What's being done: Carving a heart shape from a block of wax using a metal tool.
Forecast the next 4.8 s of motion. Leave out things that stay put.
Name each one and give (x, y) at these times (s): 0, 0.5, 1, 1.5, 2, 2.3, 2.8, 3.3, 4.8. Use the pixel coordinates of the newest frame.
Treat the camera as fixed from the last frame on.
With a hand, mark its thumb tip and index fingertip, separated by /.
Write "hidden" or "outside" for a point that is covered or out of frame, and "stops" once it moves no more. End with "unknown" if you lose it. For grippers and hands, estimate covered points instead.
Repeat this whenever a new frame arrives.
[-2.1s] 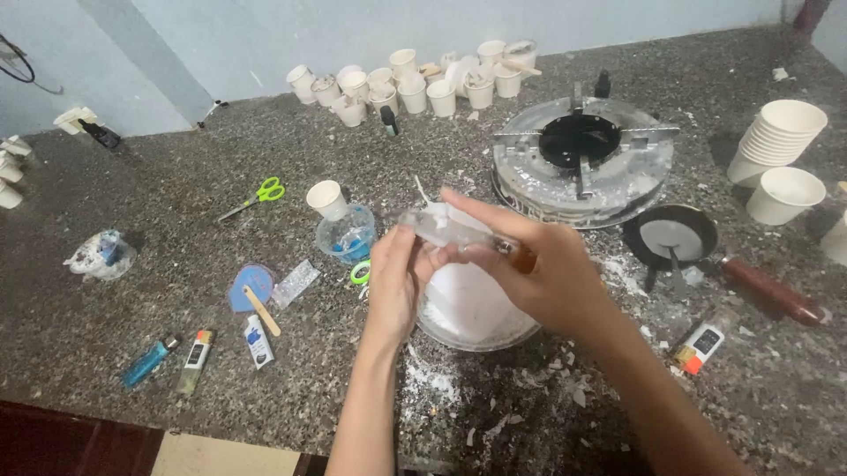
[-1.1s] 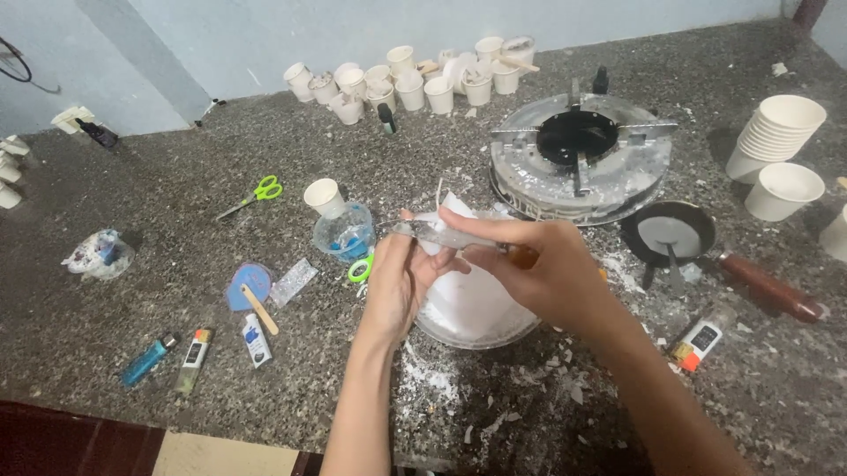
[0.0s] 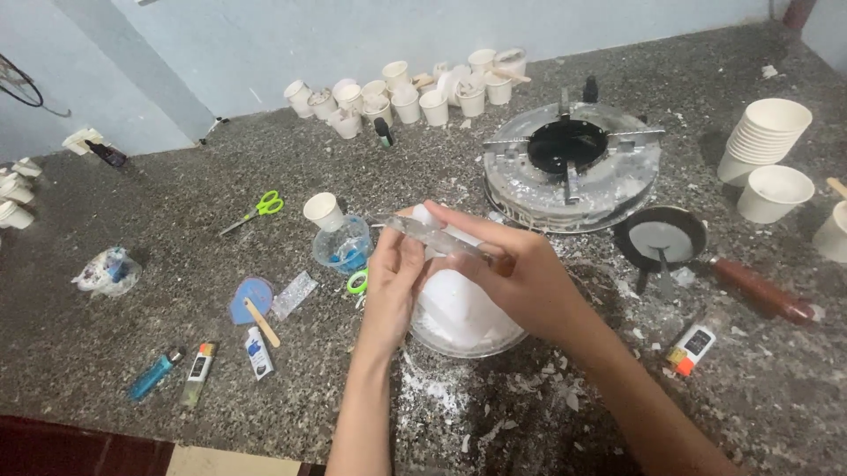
small white wax heart with wick: (421, 223) (418, 224) (416, 223) (416, 225) (420, 234) (422, 234) (417, 220) (423, 224) (427, 241)
metal knife with orange handle: (466, 251) (474, 226) (462, 246) (457, 251) (458, 251) (464, 250) (470, 230) (471, 250) (478, 273)
left hand: (415, 234)/(426, 208) (399, 234)/(436, 219) (401, 228)/(432, 216) (397, 230)/(437, 219) (397, 239)/(439, 226) (401, 240)/(439, 228) (398, 227)/(430, 208) (421, 240)/(437, 218) (438, 255)/(424, 235)
right hand: (449, 263)/(430, 212) (472, 235)/(455, 188) (459, 255)/(435, 207) (456, 259)/(437, 205) (457, 262)/(438, 219) (456, 263)/(436, 222) (467, 246)/(454, 192) (457, 257)/(437, 209) (461, 286)/(435, 219)

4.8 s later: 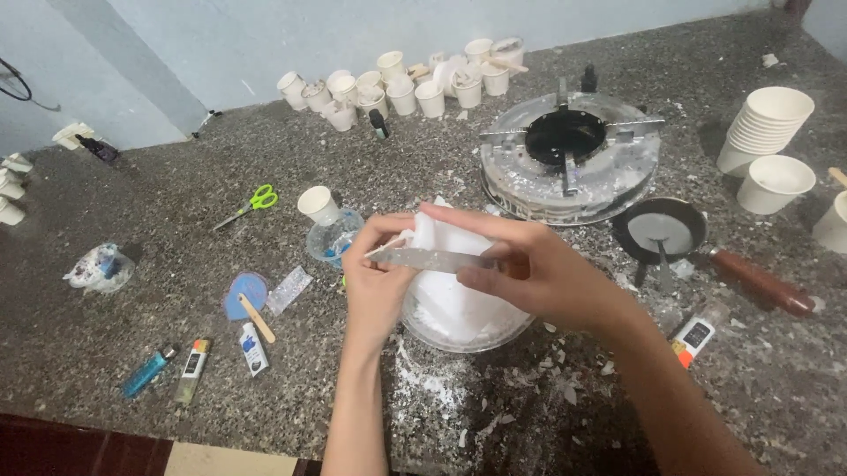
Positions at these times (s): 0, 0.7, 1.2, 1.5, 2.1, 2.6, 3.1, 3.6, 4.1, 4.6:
small white wax heart with wick: (422, 234) (421, 236) (422, 238) (424, 246) (421, 231) (435, 239) (435, 230) (431, 226) (428, 229) (447, 245)
metal knife with orange handle: (474, 266) (470, 267) (469, 264) (476, 247) (470, 260) (466, 233) (486, 230) (484, 234) (482, 239) (492, 257)
left hand: (433, 248)/(419, 228) (432, 249)/(413, 231) (433, 250)/(415, 233) (433, 256)/(421, 232) (422, 242)/(408, 224) (442, 252)/(425, 226) (430, 240)/(425, 216) (432, 240)/(423, 203) (421, 236)/(415, 213) (433, 246)/(435, 240)
right hand: (456, 280)/(429, 211) (451, 283)/(423, 214) (451, 278)/(422, 216) (458, 263)/(430, 220) (451, 274)/(427, 205) (468, 242)/(445, 208) (458, 242)/(442, 228) (450, 240)/(445, 246) (451, 240)/(443, 260) (464, 222)/(435, 259)

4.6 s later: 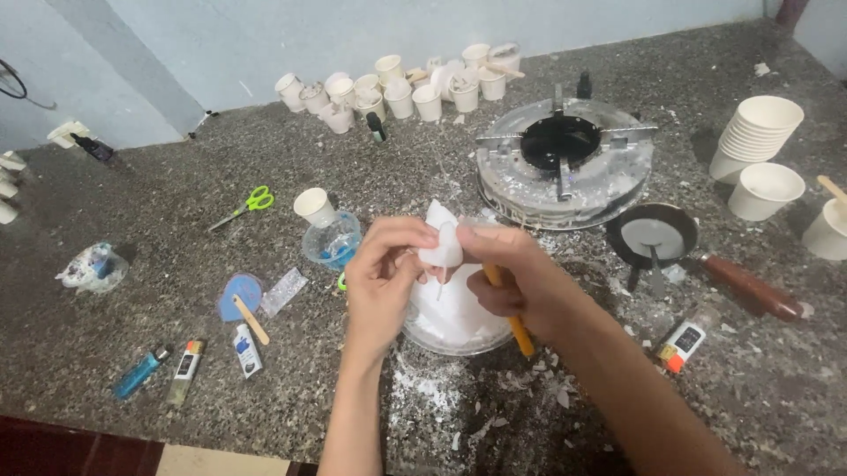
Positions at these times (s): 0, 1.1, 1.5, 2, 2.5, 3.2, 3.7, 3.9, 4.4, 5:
small white wax heart with wick: (442, 247) (432, 240) (422, 243) (384, 228) (374, 217) (398, 223) (399, 228) (398, 230) (402, 232) (409, 233)
metal knife with orange handle: (486, 259) (481, 234) (468, 241) (455, 239) (436, 252) (457, 262) (452, 260) (450, 260) (452, 257) (456, 254)
left hand: (428, 248)/(430, 241) (343, 251)/(439, 214) (399, 241)/(419, 211) (374, 235)/(381, 198) (376, 234)/(367, 191) (413, 244)/(378, 204) (411, 245)/(376, 212) (415, 250)/(380, 214) (420, 254)/(382, 216) (422, 255)/(382, 215)
right hand: (459, 224)/(430, 260) (431, 270)/(438, 228) (433, 254)/(428, 241) (452, 253)/(430, 216) (440, 266)/(418, 268) (431, 269)/(416, 200) (429, 273)/(413, 211) (427, 272)/(414, 211) (434, 269)/(417, 221) (436, 266)/(423, 223)

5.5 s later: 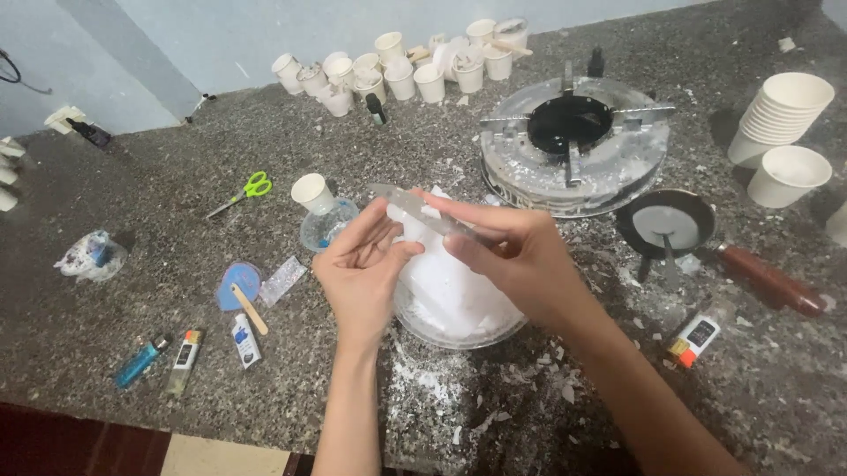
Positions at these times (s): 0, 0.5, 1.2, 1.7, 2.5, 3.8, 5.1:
small white wax heart with wick: (408, 214) (388, 204) (393, 207) (397, 211) (393, 218) (429, 225) (426, 223)
metal knife with orange handle: (463, 231) (468, 235) (445, 243) (445, 254) (445, 258) (484, 231) (471, 230)
left hand: (422, 247)/(380, 201) (388, 222)/(374, 179) (387, 227)/(376, 181) (409, 230)/(378, 193) (400, 229)/(365, 198) (421, 232)/(413, 194) (424, 230)/(399, 211)
right hand: (445, 245)/(432, 203) (449, 237)/(434, 173) (429, 258)/(415, 189) (424, 263)/(409, 184) (417, 267)/(405, 193) (447, 225)/(437, 245) (437, 240)/(438, 248)

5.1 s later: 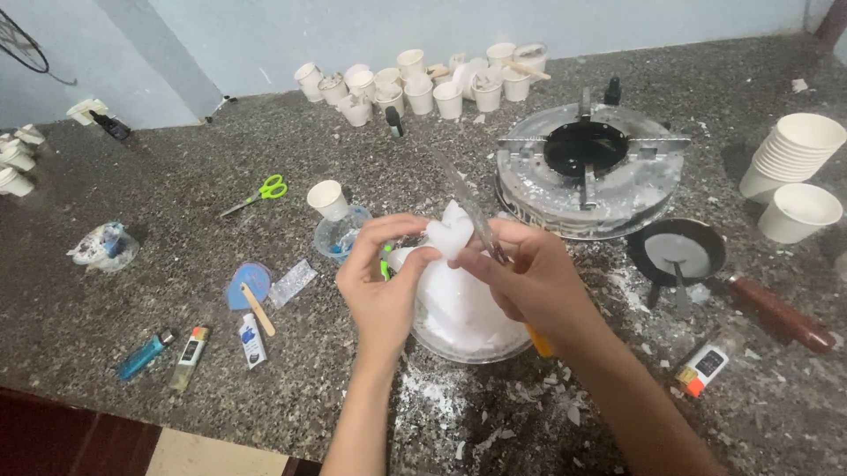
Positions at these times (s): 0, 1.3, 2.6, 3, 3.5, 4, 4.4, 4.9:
right hand: (459, 254)/(458, 262) (470, 235)/(473, 272) (458, 249)/(507, 307) (459, 265)/(447, 202) (457, 262)/(448, 201) (460, 264)/(447, 206) (460, 264)/(450, 210) (463, 264)/(452, 212)

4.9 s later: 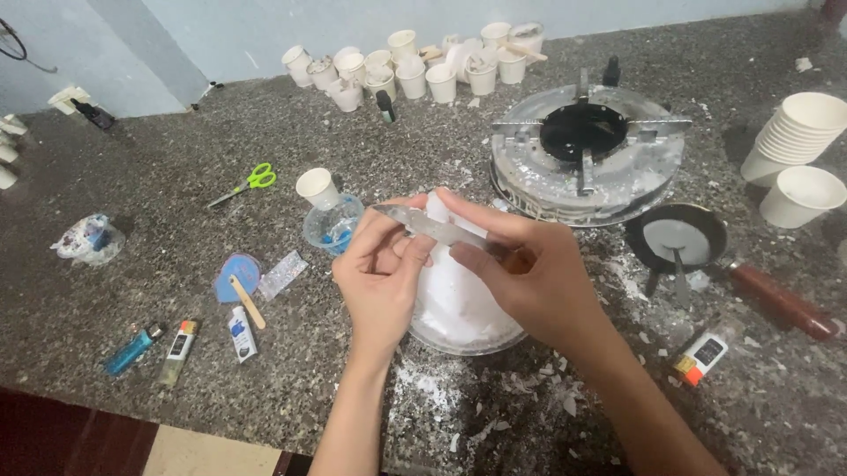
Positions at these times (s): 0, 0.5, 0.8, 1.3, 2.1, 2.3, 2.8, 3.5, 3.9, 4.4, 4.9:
small white wax heart with wick: (435, 213) (436, 216) (433, 218) (423, 214) (411, 210) (417, 212) (411, 213) (425, 214) (414, 215) (426, 220) (409, 217)
metal knife with orange handle: (479, 243) (482, 241) (487, 241) (483, 228) (466, 257) (467, 259) (470, 255) (475, 243) (468, 258) (472, 247) (465, 257)
left hand: (430, 231)/(422, 205) (433, 234)/(423, 206) (434, 237)/(423, 206) (427, 228)/(418, 197) (400, 229)/(403, 189) (403, 231)/(410, 190) (406, 230)/(406, 191) (430, 234)/(425, 203) (411, 232)/(412, 202) (412, 232)/(421, 206) (404, 239)/(405, 205)
right hand: (454, 252)/(443, 198) (459, 251)/(446, 200) (461, 249)/(449, 199) (465, 232)/(450, 184) (443, 265)/(428, 189) (440, 266)/(432, 184) (445, 261)/(428, 197) (451, 249)/(437, 189) (439, 266)/(431, 186) (448, 256)/(434, 195) (440, 265)/(426, 192)

